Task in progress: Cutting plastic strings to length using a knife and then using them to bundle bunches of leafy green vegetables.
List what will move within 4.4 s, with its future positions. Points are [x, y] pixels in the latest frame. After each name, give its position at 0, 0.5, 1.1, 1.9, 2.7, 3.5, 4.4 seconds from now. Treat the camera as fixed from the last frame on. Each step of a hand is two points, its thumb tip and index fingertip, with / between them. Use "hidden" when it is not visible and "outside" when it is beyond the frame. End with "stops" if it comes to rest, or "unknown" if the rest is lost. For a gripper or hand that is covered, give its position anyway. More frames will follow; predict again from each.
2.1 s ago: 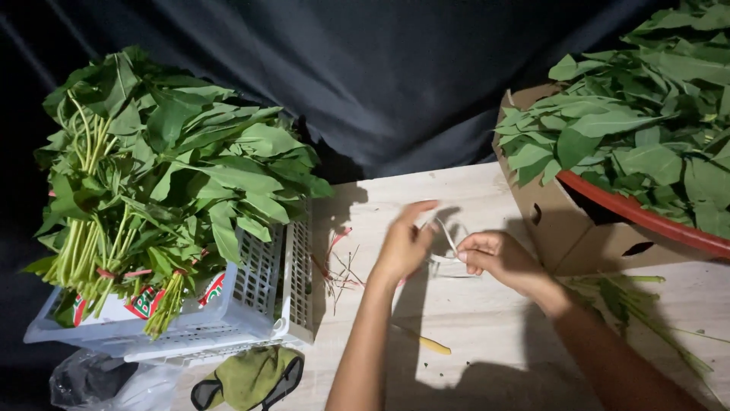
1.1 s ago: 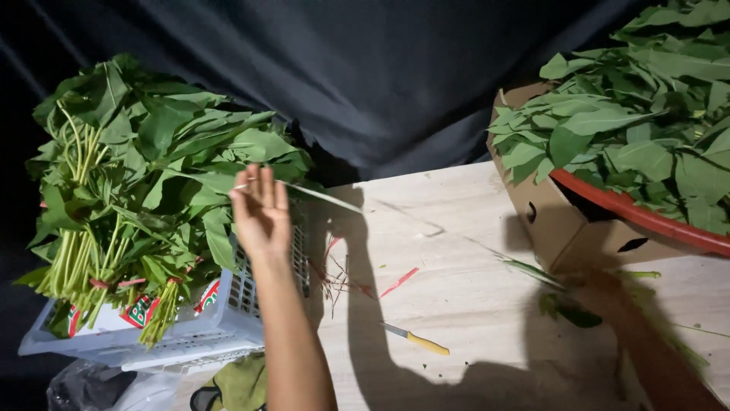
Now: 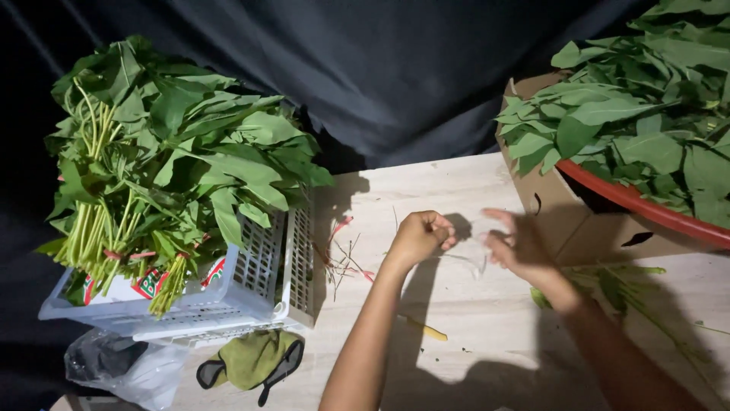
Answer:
yellow-handled knife: [424, 328] [424, 328] [404, 317] [413, 263] [433, 261] [449, 253] [447, 238]
white plastic string: [470, 258] [454, 263] [403, 268] [401, 233] [415, 235] [418, 218] [457, 248]
left hand: [451, 235]/[457, 231] [430, 238]/[431, 229] [386, 254]/[397, 240] [394, 221]/[396, 216] [405, 224]/[406, 218] [381, 204]/[385, 198] [454, 265]/[455, 235]
right hand: [486, 234]/[484, 212] [491, 240]/[483, 244] [415, 324]/[417, 311] [429, 261]/[415, 239] [440, 267]/[433, 219] [454, 254]/[441, 245] [459, 233]/[445, 224]

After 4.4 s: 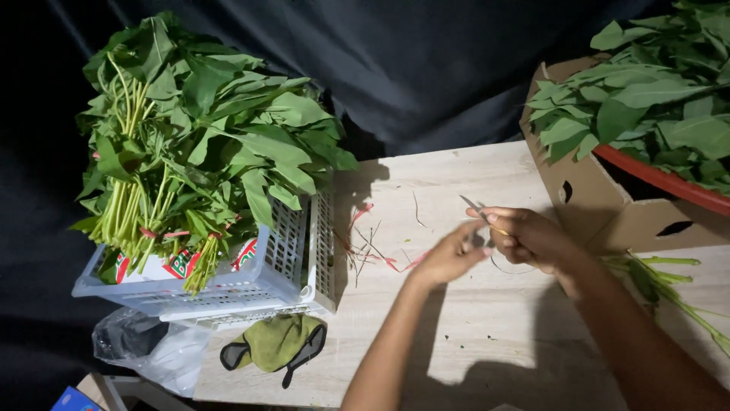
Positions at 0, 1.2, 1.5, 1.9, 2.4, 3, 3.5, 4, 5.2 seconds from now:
yellow-handled knife: [488, 220] [528, 227] [482, 229] [499, 216] [510, 218] [480, 228] [482, 229] [513, 225] [491, 242]
white plastic string: [488, 234] [460, 221] [461, 239] [485, 215] [466, 217] [468, 228] [470, 234] [440, 235] [470, 236]
left hand: [485, 251]/[485, 222] [438, 210]/[432, 232] [449, 206]/[450, 226] [376, 224]/[338, 219] [457, 231]/[461, 230] [456, 229]/[461, 226] [468, 233]/[475, 246] [439, 222]/[449, 235] [463, 239]/[467, 243]
right hand: [492, 218]/[476, 209] [522, 228]/[516, 217] [465, 232]/[463, 233] [482, 221]/[483, 233] [512, 200]/[487, 212] [489, 236]/[470, 222] [491, 235]/[475, 214] [510, 234]/[507, 225] [475, 243]/[473, 249]

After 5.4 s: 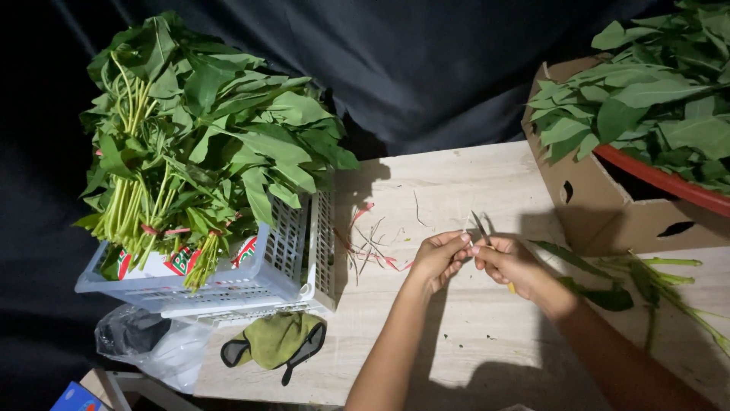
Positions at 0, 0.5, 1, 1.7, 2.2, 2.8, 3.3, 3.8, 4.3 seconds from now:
yellow-handled knife: [489, 243] [485, 247] [488, 250] [488, 254] [474, 276] [531, 271] [505, 245] [487, 230] [484, 237]
white plastic string: [469, 239] [458, 235] [395, 226] [434, 251] [443, 241] [463, 263] [484, 225] [470, 236] [472, 241]
left hand: [468, 238]/[468, 237] [456, 226]/[457, 226] [396, 230]/[397, 230] [428, 244]/[430, 254] [433, 220]/[448, 224] [452, 210]/[468, 217] [465, 233]/[475, 245] [469, 234]/[474, 236] [464, 226]/[466, 235]
right hand: [475, 248]/[473, 252] [471, 253]/[470, 256] [486, 249]/[483, 255] [493, 252]/[485, 247] [485, 293]/[473, 282] [519, 261]/[498, 242] [495, 232]/[479, 217] [492, 232]/[480, 211] [490, 241]/[472, 223]

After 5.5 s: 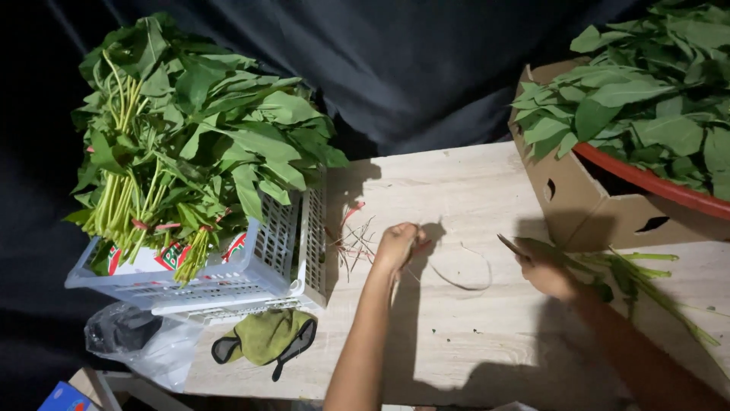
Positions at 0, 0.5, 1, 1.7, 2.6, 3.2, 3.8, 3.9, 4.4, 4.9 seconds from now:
yellow-handled knife: [518, 250] [477, 257] [499, 218] [466, 230] [492, 231] [499, 249] [494, 246] [496, 233] [501, 246] [500, 236]
white plastic string: [413, 260] [436, 274] [432, 250] [447, 265] [451, 272] [453, 258] [461, 240] [466, 231] [455, 225] [468, 215]
left hand: [418, 230]/[424, 237] [420, 203]/[441, 225] [434, 237]/[443, 240] [459, 228]/[464, 243] [454, 232]/[464, 243] [445, 201]/[421, 215] [457, 211]/[465, 212] [463, 221]/[471, 225] [454, 217]/[462, 222] [455, 223]/[462, 228]
right hand: [515, 253]/[507, 241] [467, 247]/[455, 228] [499, 213]/[491, 211] [471, 239]/[459, 221] [495, 243]/[481, 223] [493, 240]/[481, 223] [487, 231]/[470, 219] [495, 226]/[481, 213] [494, 236]/[479, 218] [497, 229]/[485, 209]

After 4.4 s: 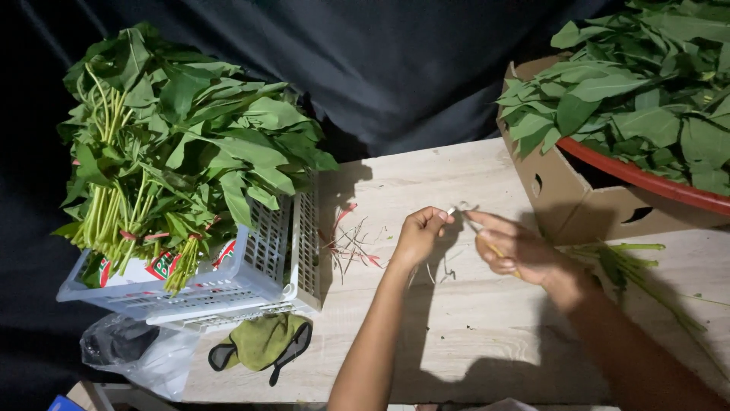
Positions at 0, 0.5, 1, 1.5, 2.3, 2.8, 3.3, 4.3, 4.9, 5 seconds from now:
yellow-handled knife: [490, 242] [489, 232] [468, 228] [465, 231] [502, 239] [484, 244] [477, 250] [467, 239] [512, 255] [499, 257]
white plastic string: [445, 223] [457, 213] [463, 219] [461, 241] [431, 269] [453, 231] [454, 232] [472, 248] [409, 245] [422, 255]
left hand: [444, 215]/[452, 219] [444, 220]/[452, 225] [449, 221]/[455, 228] [457, 241]/[465, 252] [426, 210]/[437, 233] [447, 215]/[457, 231] [448, 233]/[455, 243] [470, 257]/[476, 270] [402, 249]/[413, 257] [434, 270]/[436, 259]
right hand: [483, 232]/[468, 215] [486, 225]/[474, 206] [474, 238]/[460, 219] [475, 235]/[456, 216] [500, 242]/[489, 232] [482, 236]/[471, 218] [476, 247]/[465, 227] [476, 246]/[459, 224] [513, 259]/[513, 249] [503, 268]/[496, 252]

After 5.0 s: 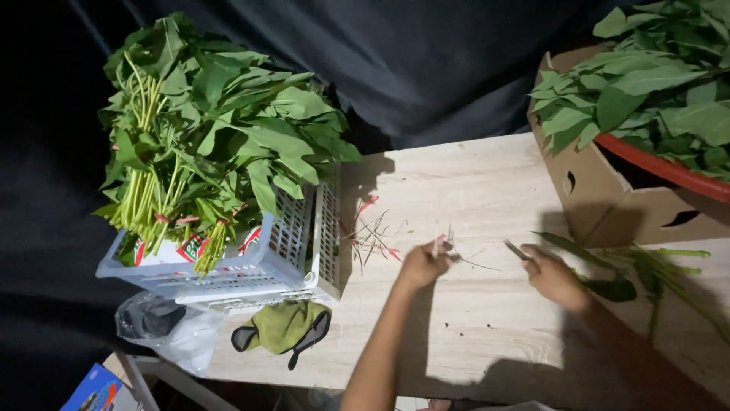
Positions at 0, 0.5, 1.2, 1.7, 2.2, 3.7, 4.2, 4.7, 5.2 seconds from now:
yellow-handled knife: [522, 255] [502, 251] [480, 259] [482, 258] [492, 250] [388, 294] [223, 357] [231, 344] [228, 340]
white plastic string: [443, 248] [462, 264] [462, 264] [462, 264] [462, 264] hidden hidden hidden hidden
red plastic string piece: [423, 240] [424, 236] [465, 231] [456, 217] [471, 220] hidden hidden [412, 257] [437, 259]
pile of red and white string pieces: [371, 234] [371, 234] [371, 234] [371, 234] [366, 231] [405, 232] stops
left hand: [453, 264]/[457, 253] [401, 259]/[400, 250] [458, 249]/[457, 247] [447, 241]/[451, 238] [393, 251]/[392, 248] [397, 314]/[396, 307] [238, 364]/[244, 369] [240, 351]/[241, 359] [376, 312]/[385, 309]
right hand: [526, 265]/[519, 249] [511, 258]/[502, 253] [480, 255]/[469, 244] [479, 250]/[469, 237] [492, 240]/[484, 231] [422, 256]/[418, 249] [427, 251]/[430, 250] [467, 243]/[470, 245] [468, 277]/[474, 274]

